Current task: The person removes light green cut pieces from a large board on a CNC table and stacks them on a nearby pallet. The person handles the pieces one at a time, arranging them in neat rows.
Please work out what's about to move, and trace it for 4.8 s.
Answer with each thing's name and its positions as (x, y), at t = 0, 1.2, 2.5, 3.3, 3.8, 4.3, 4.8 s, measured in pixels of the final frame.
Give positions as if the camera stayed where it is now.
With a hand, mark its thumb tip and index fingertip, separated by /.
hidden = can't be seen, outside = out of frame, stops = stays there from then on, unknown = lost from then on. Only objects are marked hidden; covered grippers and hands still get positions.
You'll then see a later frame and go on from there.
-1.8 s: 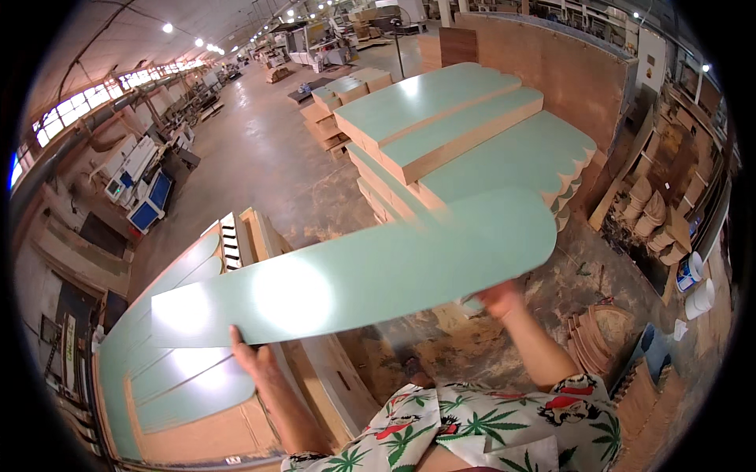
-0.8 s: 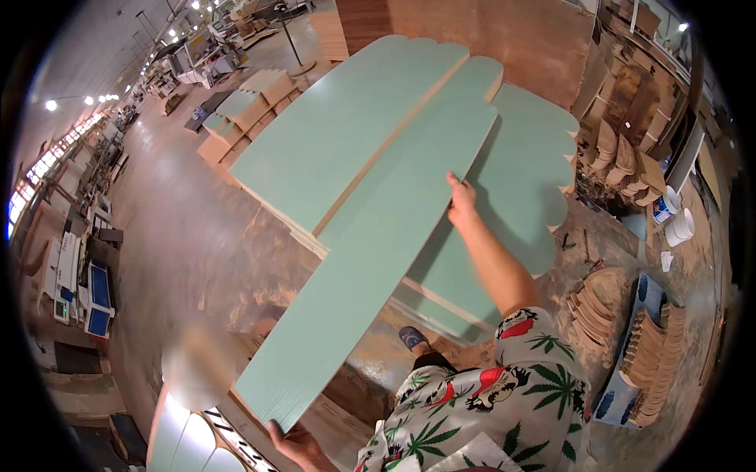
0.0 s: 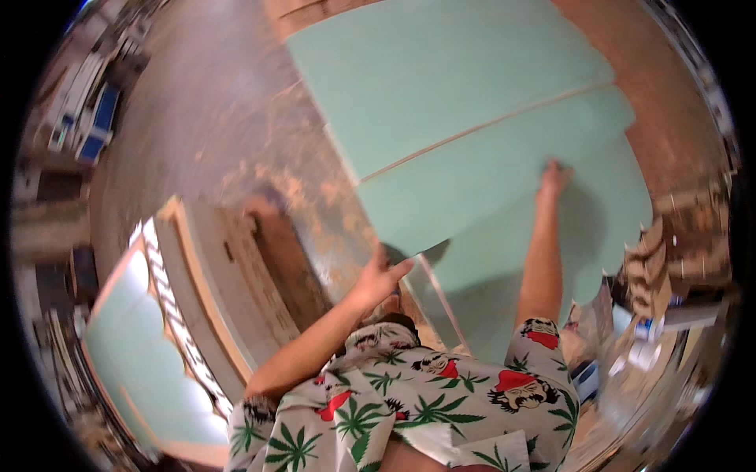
light green round-ended plank: (502, 162) (523, 132) (523, 132) (523, 132) (523, 132) hidden hidden
light green round-ended plank: (175, 425) (191, 461) (192, 428) (320, 312) (424, 226) (488, 178) (495, 159)
left hand: (410, 261)/(390, 235) (253, 437)/(256, 448) (212, 440)/(210, 431) (187, 362)/(190, 360) (306, 306)/(312, 307) (337, 262)/(316, 242) (401, 248)/(365, 226)
right hand: (554, 158)/(570, 168) (239, 408)/(233, 399) (227, 388)/(220, 370) (498, 192)/(487, 191) (545, 199)/(540, 194) (504, 181)/(532, 187) (541, 145)/(562, 155)

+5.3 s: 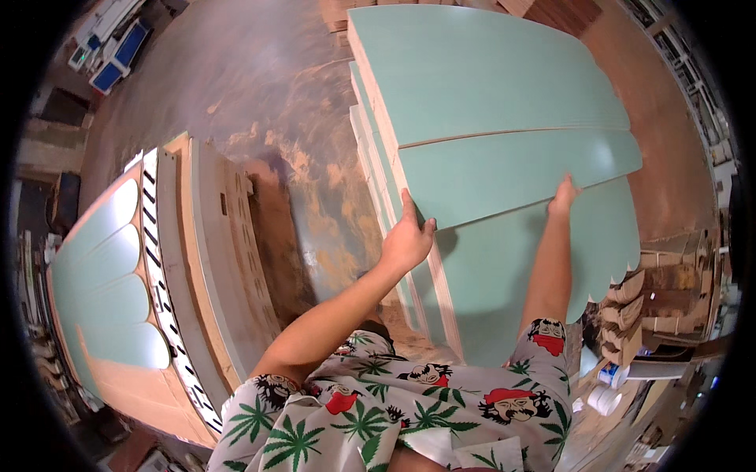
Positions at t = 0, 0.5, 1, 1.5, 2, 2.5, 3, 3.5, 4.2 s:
light green round-ended plank: (520, 172) (540, 164) (540, 164) (540, 164) (540, 164) (540, 164) (540, 164) (540, 164) hidden
light green round-ended plank: (121, 343) (121, 343) (127, 356) (120, 364) (118, 355) (236, 300) (393, 243) (465, 206) (546, 178)
left hand: (435, 223)/(400, 194) (271, 298)/(249, 289) (184, 383)/(182, 395) (186, 407)/(185, 414) (142, 367)/(146, 356) (140, 318)/(148, 311) (160, 303)/(165, 298) (212, 276)/(216, 273) (344, 236)/(335, 211)
right hand: (567, 171)/(577, 186) (354, 204)/(360, 184) (172, 340)/(176, 325) (164, 341)/(164, 332) (205, 307)/(204, 292) (409, 244)/(407, 243) (536, 189)/(531, 192) (569, 206)/(564, 204) (514, 190)/(538, 197)

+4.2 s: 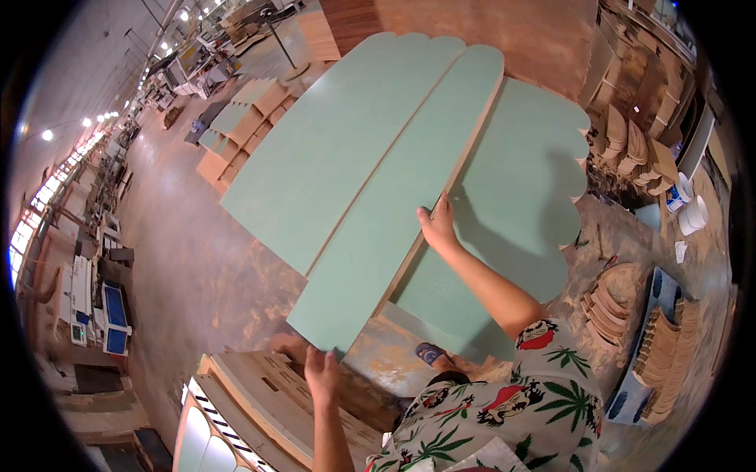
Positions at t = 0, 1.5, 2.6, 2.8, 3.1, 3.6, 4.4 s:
light green round-ended plank: (215, 458) (215, 458) outside outside (265, 466) (325, 423) (421, 331)
left hand: (331, 354)/(315, 342) (308, 418)/(305, 417) outside outside outside outside (308, 462)/(312, 458)
right hand: (418, 210)/(444, 190) (295, 346)/(298, 343) outside outside (263, 470)/(257, 464) (366, 370)/(373, 370) (533, 212)/(535, 215)

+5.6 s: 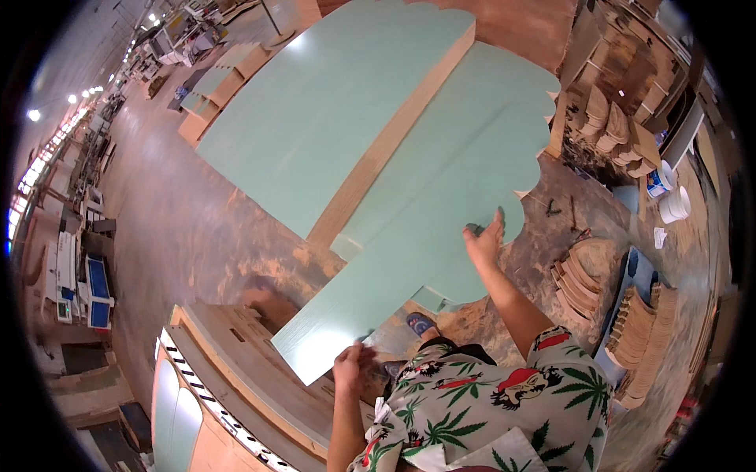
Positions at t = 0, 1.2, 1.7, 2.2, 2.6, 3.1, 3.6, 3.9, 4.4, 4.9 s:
light green round-ended plank: (419, 242) (410, 202) (445, 268) (478, 327) (424, 266) (406, 217) (415, 189) (407, 198) (416, 175) (413, 178)
left hand: (349, 343)/(356, 344) (313, 346)/(317, 345) (332, 362)/(336, 365) (342, 372)/(349, 369) (324, 383)/(327, 375) (340, 349)/(339, 343) (353, 323)/(351, 319) (366, 305)/(362, 302) (388, 263)/(380, 259) (394, 262)/(381, 260)
right hand: (465, 231)/(499, 212) (452, 156)/(455, 154) (504, 186)/(505, 184) (569, 231)/(569, 229) (494, 184)/(493, 183) (468, 172)/(472, 171) (477, 161)/(481, 153) (453, 185)/(462, 172) (462, 151)/(463, 139) (463, 150)/(462, 144)

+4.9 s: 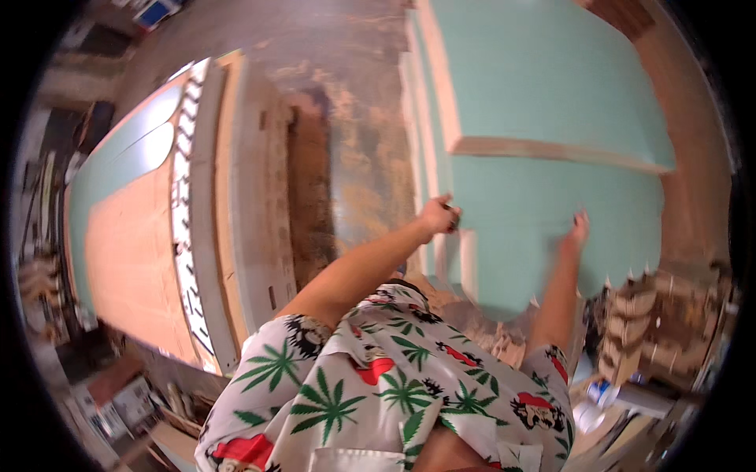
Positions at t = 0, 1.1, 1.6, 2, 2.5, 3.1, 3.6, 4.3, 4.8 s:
light green round-ended plank: (555, 195) hidden hidden hidden (593, 205) (593, 205) (593, 205) (593, 205) hidden
light green round-ended plank: (128, 165) (105, 168) (104, 174) (94, 169) (110, 127) (301, 138) (439, 225) (492, 188) (576, 212)
left hand: (460, 211)/(450, 196) (154, 187)/(151, 187) (152, 200)/(152, 199) (139, 199)/(138, 197) (133, 188)/(145, 183) (158, 167)/(166, 165) (159, 204)/(167, 202) (316, 201)/(323, 206) (363, 201)/(356, 190)
right hand: (578, 216)/(580, 212) (174, 133)/(186, 124) (182, 124)/(188, 123) (182, 123)/(186, 116) (260, 71)/(267, 61) (539, 193)/(527, 193) (551, 218)/(546, 217) (557, 242)/(563, 245) (516, 215)/(536, 217)

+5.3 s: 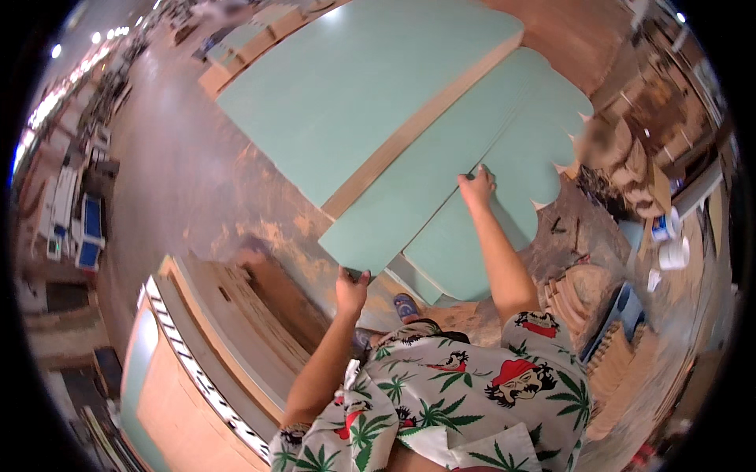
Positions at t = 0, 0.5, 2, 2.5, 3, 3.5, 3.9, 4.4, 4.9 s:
light green round-ended plank: (431, 171) (444, 163) (310, 173) stops
light green round-ended plank: (138, 360) (138, 360) (138, 360) (134, 357) (136, 354) (125, 349) (128, 356) (118, 331) (186, 295)
left hand: (366, 272)/(355, 261) (392, 259)/(364, 249) (220, 337)/(224, 333) (203, 377)/(208, 376) (183, 364)/(189, 365) (184, 364)/(190, 366) (191, 373)/(196, 373) (177, 367)/(180, 363) (154, 339)/(163, 327)
right hand: (460, 176)/(478, 163) (478, 164)/(496, 153) (169, 290)/(165, 280) (149, 327)/(156, 322) (149, 319)/(158, 316) (140, 312)/(140, 313) (146, 316)/(144, 315) (142, 239)/(139, 233) (269, 204)/(269, 193)

